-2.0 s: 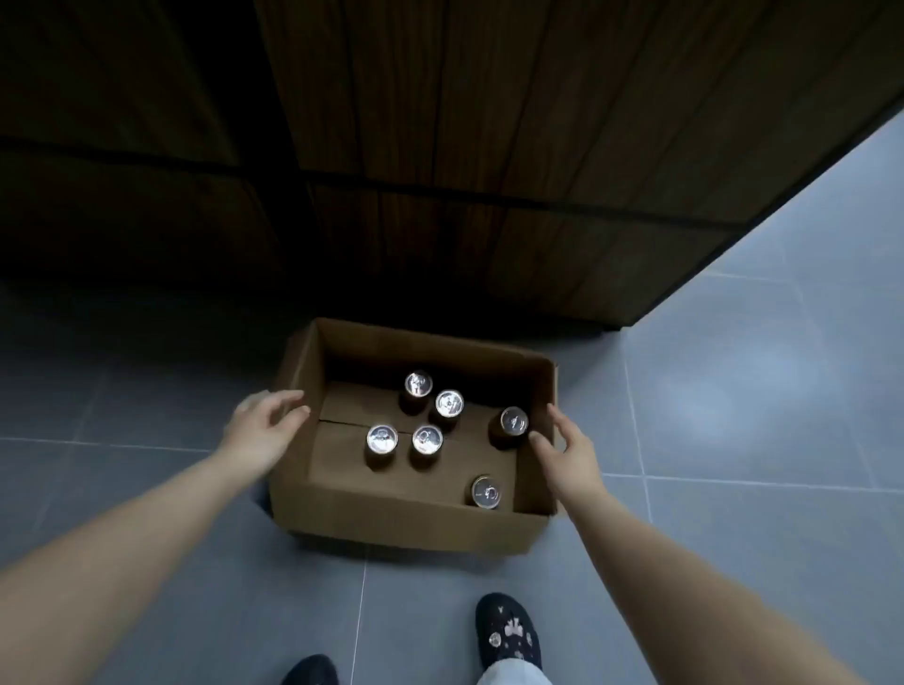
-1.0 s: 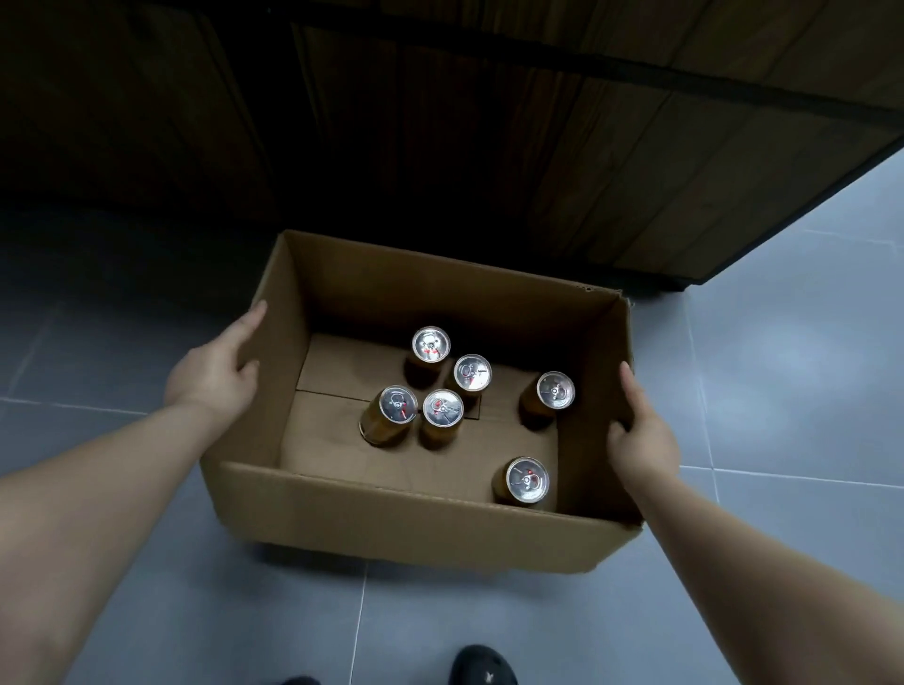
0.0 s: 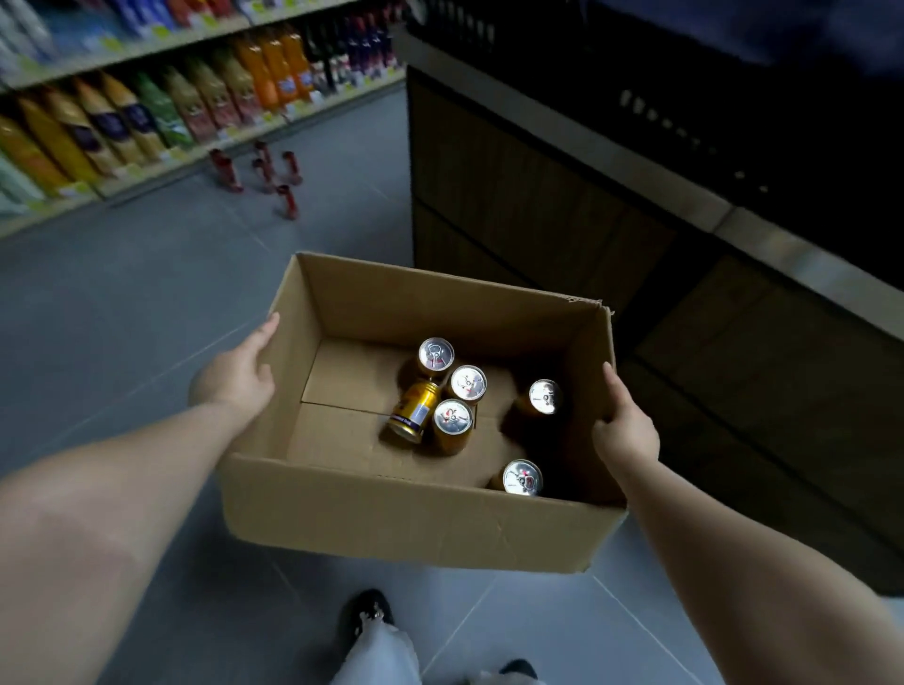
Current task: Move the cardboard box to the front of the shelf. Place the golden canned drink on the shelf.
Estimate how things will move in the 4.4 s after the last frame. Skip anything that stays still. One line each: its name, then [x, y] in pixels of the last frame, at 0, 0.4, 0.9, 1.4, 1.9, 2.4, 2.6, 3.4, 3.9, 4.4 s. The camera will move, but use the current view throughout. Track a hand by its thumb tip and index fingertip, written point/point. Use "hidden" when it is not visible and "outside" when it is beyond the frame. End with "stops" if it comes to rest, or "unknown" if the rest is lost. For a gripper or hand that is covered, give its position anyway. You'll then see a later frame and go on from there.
open cardboard box: [428, 417] [264, 336] [110, 254] outside outside outside outside [21, 234] [41, 249] [41, 249]
golden drink can: [414, 410] [250, 335] [94, 264] outside outside outside outside [18, 240] [45, 256] [58, 266]
golden drink can: [452, 425] [287, 339] [129, 250] outside outside outside outside [32, 234] [55, 250] [68, 257]
golden drink can: [466, 387] [308, 304] [132, 223] outside outside outside outside [33, 224] [48, 233] [48, 233]
golden drink can: [518, 479] [350, 364] hidden hidden hidden outside outside [55, 227] [85, 248] hidden
golden drink can: [434, 359] [275, 286] [98, 223] outside outside outside outside [21, 228] [35, 238] [35, 238]
golden drink can: [541, 398] [385, 297] [202, 198] [36, 154] outside outside outside [80, 218] [102, 227] [102, 227]
left hand: [263, 360]/[273, 313] [61, 312]/[60, 258] outside outside outside outside outside outside [44, 258]/[37, 257] [60, 266]/[47, 272]
right hand: [605, 427]/[607, 360] [445, 298]/[433, 237] [256, 176]/[225, 134] [77, 128]/[46, 97] outside outside outside [93, 206]/[86, 192] [51, 248]/[50, 242] [67, 260]/[62, 251]

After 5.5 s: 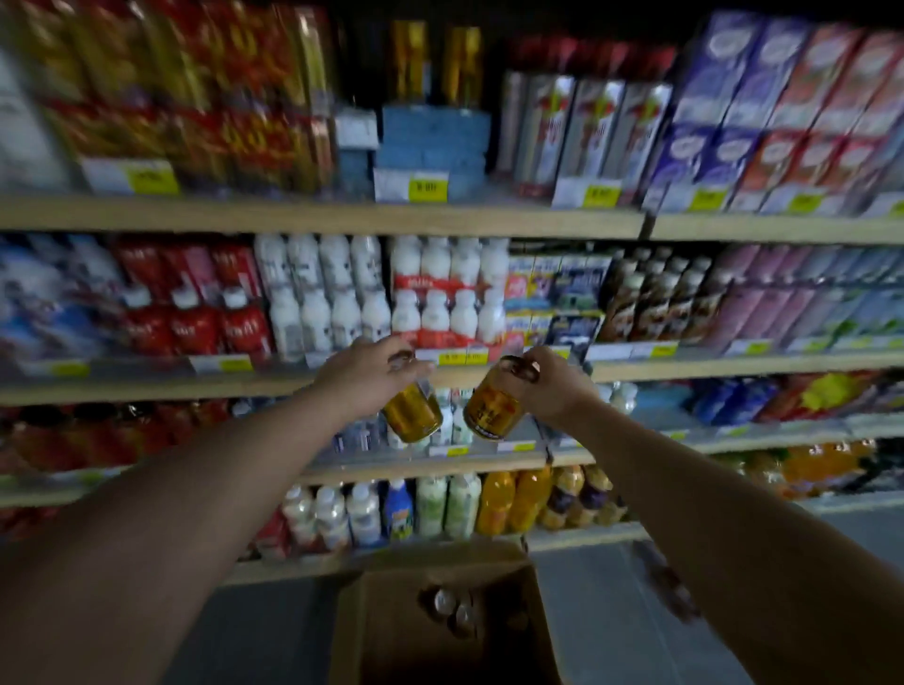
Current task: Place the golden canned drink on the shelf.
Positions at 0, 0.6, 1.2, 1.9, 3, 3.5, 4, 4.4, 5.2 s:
golden drink can: [410, 403] [425, 169] [388, 125] [390, 148] [387, 63] [397, 89] [389, 124] [390, 152] [385, 150]
golden drink can: [500, 397] [519, 178] [484, 115] [476, 132] [447, 149] [444, 143] [445, 143] [443, 146] [432, 148]
left hand: [435, 360]/[414, 356] [432, 117]/[421, 115] [389, 139]/[419, 102] [419, 148]/[419, 116] [374, 31]/[368, 77] [403, 107]/[395, 7] [406, 127]/[395, 76] [397, 160]/[389, 114] [413, 197]/[417, 189]
right hand: [491, 369]/[519, 364] [519, 139]/[543, 121] [482, 97]/[512, 70] [475, 111]/[501, 89] [438, 88]/[450, 77] [413, 100]/[415, 50] [444, 133]/[445, 103] [442, 144]/[446, 121] [480, 193]/[485, 184]

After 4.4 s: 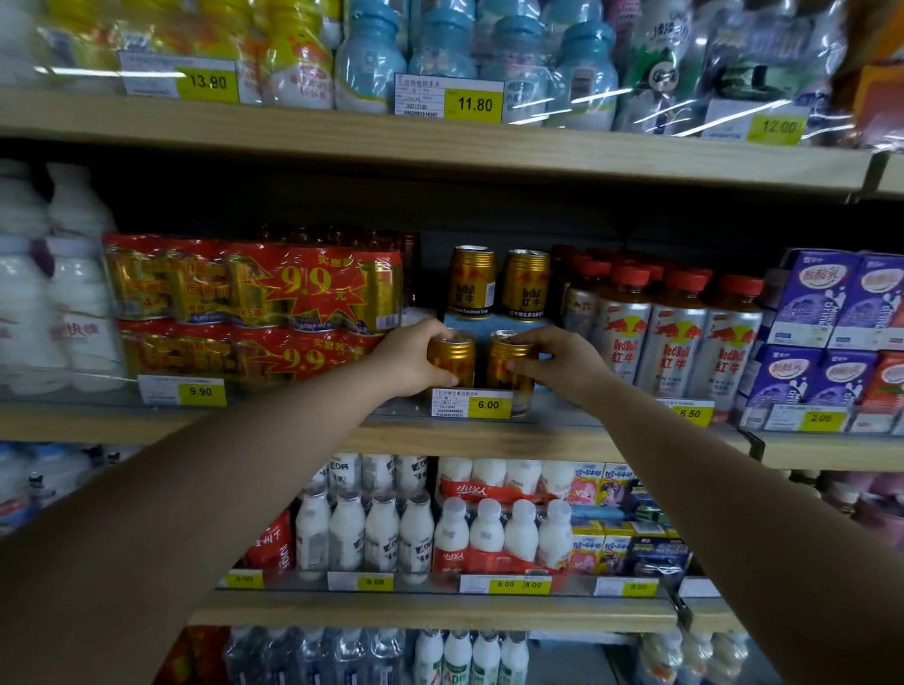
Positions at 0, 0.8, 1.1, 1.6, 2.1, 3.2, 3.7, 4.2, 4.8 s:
golden drink can: hidden hidden outside outside outside outside [561, 515] [573, 352] [556, 365]
golden drink can: hidden hidden hidden outside outside outside [687, 542] [691, 371] [650, 356]
left hand: [458, 378]/[452, 329] [476, 426]/[481, 416] outside outside outside outside [607, 485]/[556, 456] [589, 342]/[579, 297] [569, 365]/[570, 321]
right hand: [508, 362]/[511, 336] [553, 421]/[557, 409] outside outside outside outside [688, 507]/[719, 495] [686, 350]/[703, 331] [643, 340]/[663, 318]

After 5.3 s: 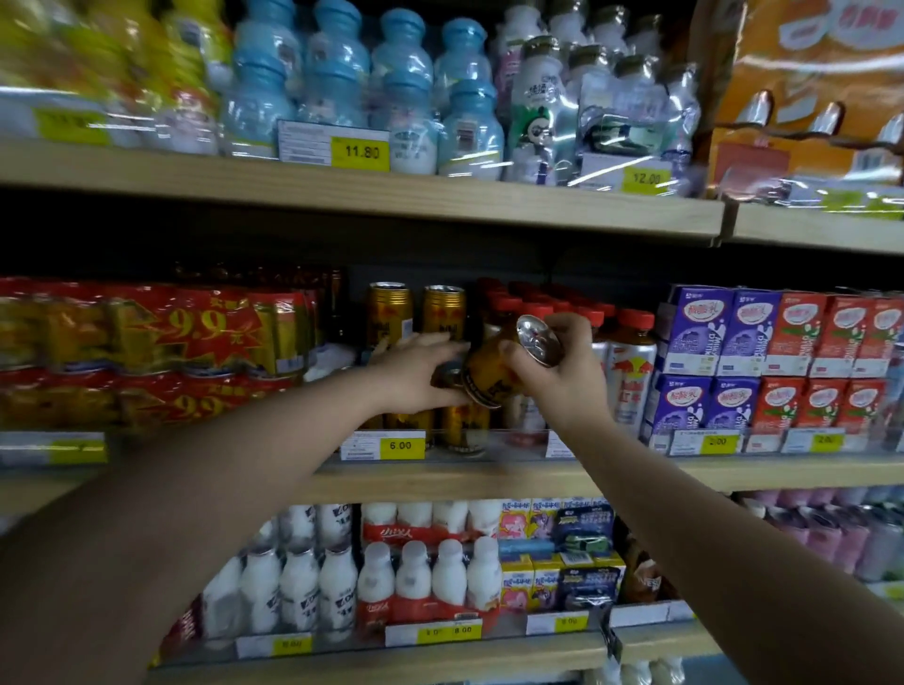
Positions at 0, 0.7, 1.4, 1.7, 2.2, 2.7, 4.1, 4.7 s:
golden drink can: [508, 362] [345, 339] [342, 338] [339, 351] stops
golden drink can: outside outside outside outside outside outside outside [415, 623]
golden drink can: outside outside outside outside outside outside outside [497, 610]
left hand: [471, 394]/[471, 344] [347, 383]/[324, 332] [351, 398]/[319, 337] [338, 445]/[337, 421] outside outside outside [436, 608]/[442, 574]
right hand: [503, 348]/[540, 320] [317, 307]/[369, 290] [344, 342]/[379, 325] [374, 386]/[385, 375] outside outside outside [486, 569]/[506, 552]

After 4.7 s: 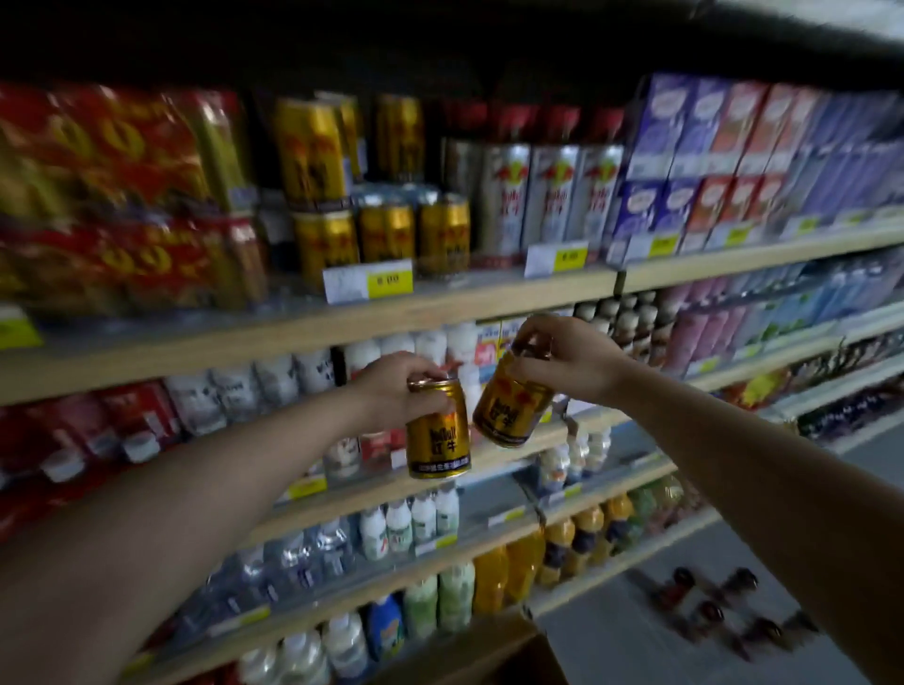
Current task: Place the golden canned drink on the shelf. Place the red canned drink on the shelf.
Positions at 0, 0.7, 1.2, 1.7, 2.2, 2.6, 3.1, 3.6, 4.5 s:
golden drink can: [436, 427] [414, 137] [397, 166] [379, 160] [384, 157] [380, 150] [380, 150] [380, 150] hidden
golden drink can: [514, 394] [527, 156] [497, 149] [472, 145] [445, 156] [446, 152] [442, 152] [442, 152] hidden
left hand: [460, 405]/[454, 384] [448, 123]/[417, 50] [433, 147]/[403, 107] [410, 131]/[388, 98] [411, 146]/[392, 85] [434, 218]/[429, 162] [437, 270]/[441, 239] [524, 494]/[533, 485] outside
right hand: [504, 363]/[514, 350] [537, 125]/[519, 87] [494, 129]/[497, 88] [470, 118]/[474, 96] [438, 119]/[430, 96] [441, 146]/[469, 93] [466, 235]/[482, 221] [585, 515]/[587, 531] outside

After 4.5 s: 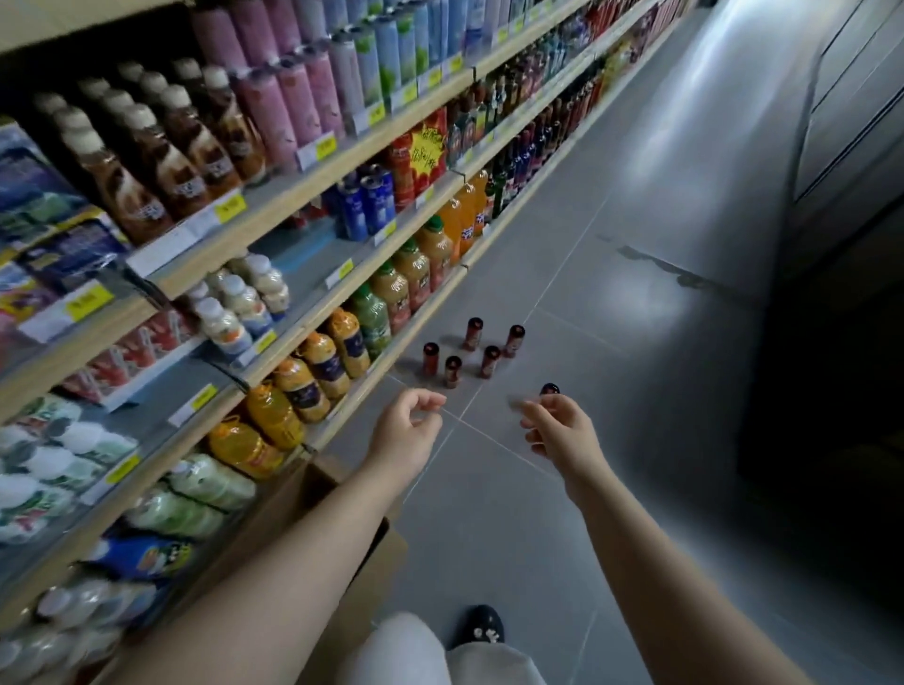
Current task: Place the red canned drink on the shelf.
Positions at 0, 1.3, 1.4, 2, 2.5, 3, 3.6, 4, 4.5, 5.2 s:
slim red drink can: [452, 371] [452, 371] [452, 371] [456, 366] [449, 323] [395, 264] [301, 234] [269, 220] [260, 218] [267, 228]
slim red drink can: [489, 362] [489, 362] [489, 362] [491, 356] [475, 308] [418, 248] [368, 227] [340, 221] [321, 217] [292, 218]
left hand: [434, 415]/[445, 403] [448, 377]/[442, 373] [450, 380]/[441, 374] [462, 378]/[450, 366] [457, 327]/[441, 322] [406, 266]/[384, 253] [317, 237]/[287, 234] [287, 228]/[250, 224] [273, 222]/[239, 227] [312, 245]/[286, 227]
right hand: [522, 406]/[524, 411] [488, 361]/[500, 363] [486, 365]/[499, 365] [482, 365]/[492, 356] [467, 312]/[473, 305] [409, 257]/[414, 234] [361, 243]/[366, 215] [332, 237]/[339, 208] [311, 230]/[322, 204] [282, 225]/[289, 196]

